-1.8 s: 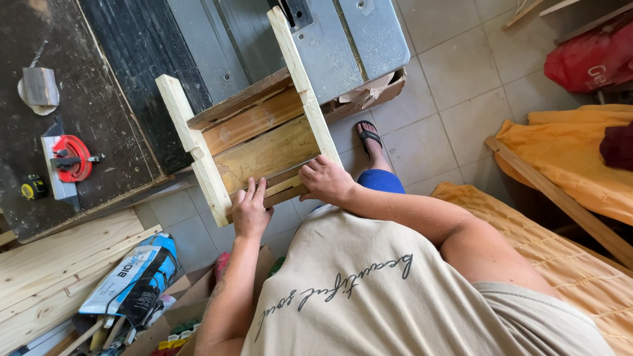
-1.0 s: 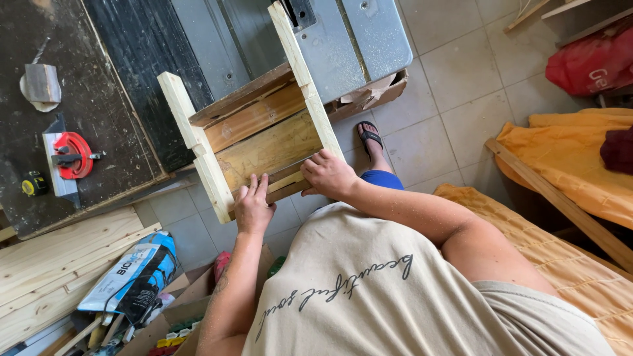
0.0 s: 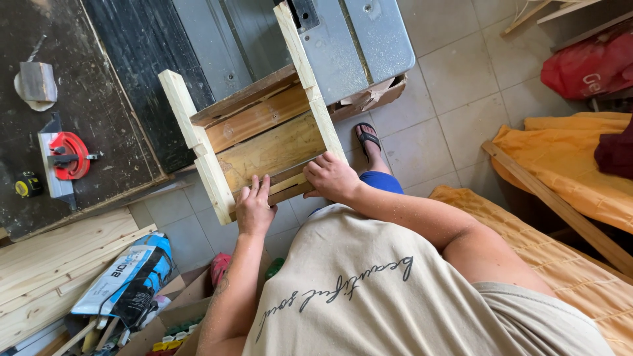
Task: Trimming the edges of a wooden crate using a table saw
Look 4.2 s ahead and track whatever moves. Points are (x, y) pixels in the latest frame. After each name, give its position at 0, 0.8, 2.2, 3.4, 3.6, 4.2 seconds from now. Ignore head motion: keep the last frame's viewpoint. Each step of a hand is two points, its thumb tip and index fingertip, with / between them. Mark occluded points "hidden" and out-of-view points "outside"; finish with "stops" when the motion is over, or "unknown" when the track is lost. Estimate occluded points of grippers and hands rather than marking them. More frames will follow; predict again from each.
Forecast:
wooden crate: (255, 133) (254, 129) (248, 116) (242, 99) (241, 97) (239, 90)
left hand: (271, 206)/(266, 176) (270, 203)/(265, 173) (266, 190)/(261, 158) (260, 177)/(255, 145) (259, 175)/(254, 143) (257, 169)/(252, 137)
right hand: (303, 196)/(310, 173) (302, 193)/(308, 168) (296, 178)/(302, 152) (293, 163)/(297, 137) (293, 162)/(295, 136) (289, 156)/(294, 130)

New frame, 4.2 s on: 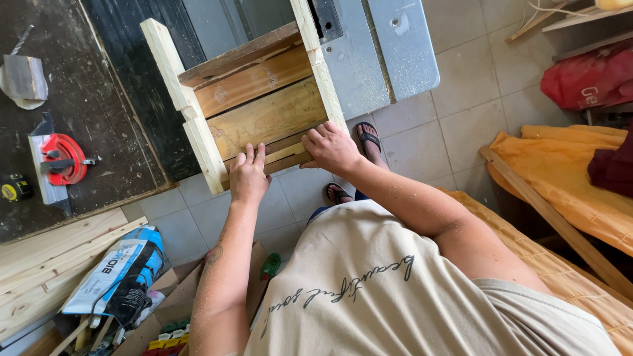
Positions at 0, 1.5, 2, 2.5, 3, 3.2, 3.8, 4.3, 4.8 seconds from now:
wooden crate: (249, 96) (244, 77) (242, 71) (243, 68) (241, 64) (241, 64) (237, 59) (236, 55) (233, 49)
left hand: (264, 176)/(261, 145) (262, 159)/(257, 126) (260, 155)/(255, 122) (265, 155)/(254, 120) (262, 151)/(252, 116) (262, 150)/(251, 115) (260, 146)/(248, 110) (259, 143)/(246, 106) (257, 139)/(243, 102)
right hand: (301, 167)/(307, 141) (298, 148)/(302, 120) (297, 144)/(301, 115) (296, 145)/(300, 113) (289, 145)/(296, 107) (289, 144)/(295, 105) (285, 138)/(291, 102) (283, 134)/(288, 98) (282, 131)/(287, 94)

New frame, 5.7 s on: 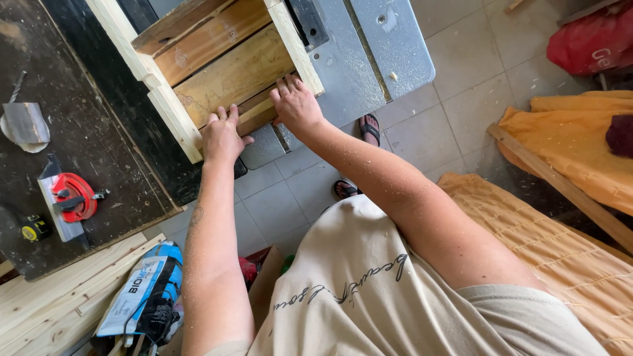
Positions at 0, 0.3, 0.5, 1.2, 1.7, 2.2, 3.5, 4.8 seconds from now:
wooden crate: (213, 55) (211, 53) (211, 51) (206, 43) (203, 37) (198, 29) (187, 11) outside
left hand: (252, 142)/(234, 107) (251, 138)/(233, 103) (249, 135)/(232, 101) (245, 132)/(226, 97) (242, 128)/(222, 92) (239, 122)/(219, 85) (232, 103)/(208, 67) (226, 89)/(201, 52)
right hand: (275, 131)/(275, 93) (268, 128)/(267, 91) (257, 125)/(257, 104) (250, 118)/(253, 102) (246, 113)/(248, 96) (242, 107)/(246, 90) (230, 87)/(237, 69) (224, 68)/(230, 54)

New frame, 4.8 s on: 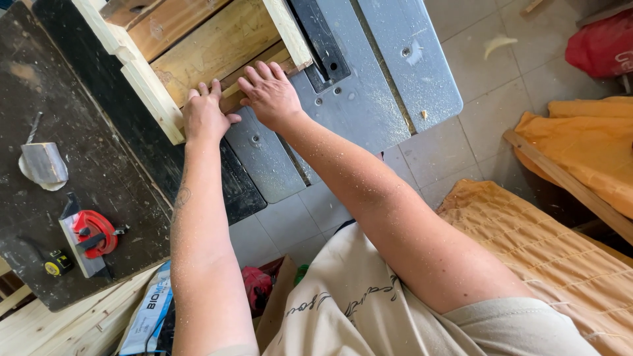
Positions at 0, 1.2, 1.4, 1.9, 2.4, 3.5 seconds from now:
wooden crate: (188, 29) (182, 19) (179, 16) (174, 12) (174, 8) (188, 155)
left hand: (241, 118)/(214, 82) (236, 107)/(208, 69) (234, 105)/(207, 67) (231, 99)/(203, 60) (227, 92)/(198, 53) (222, 216)/(206, 190)
right hand: (240, 100)/(246, 85) (235, 88)/(239, 73) (233, 86)/(238, 70) (228, 79)/(233, 62) (225, 70)/(229, 55) (257, 201)/(276, 162)

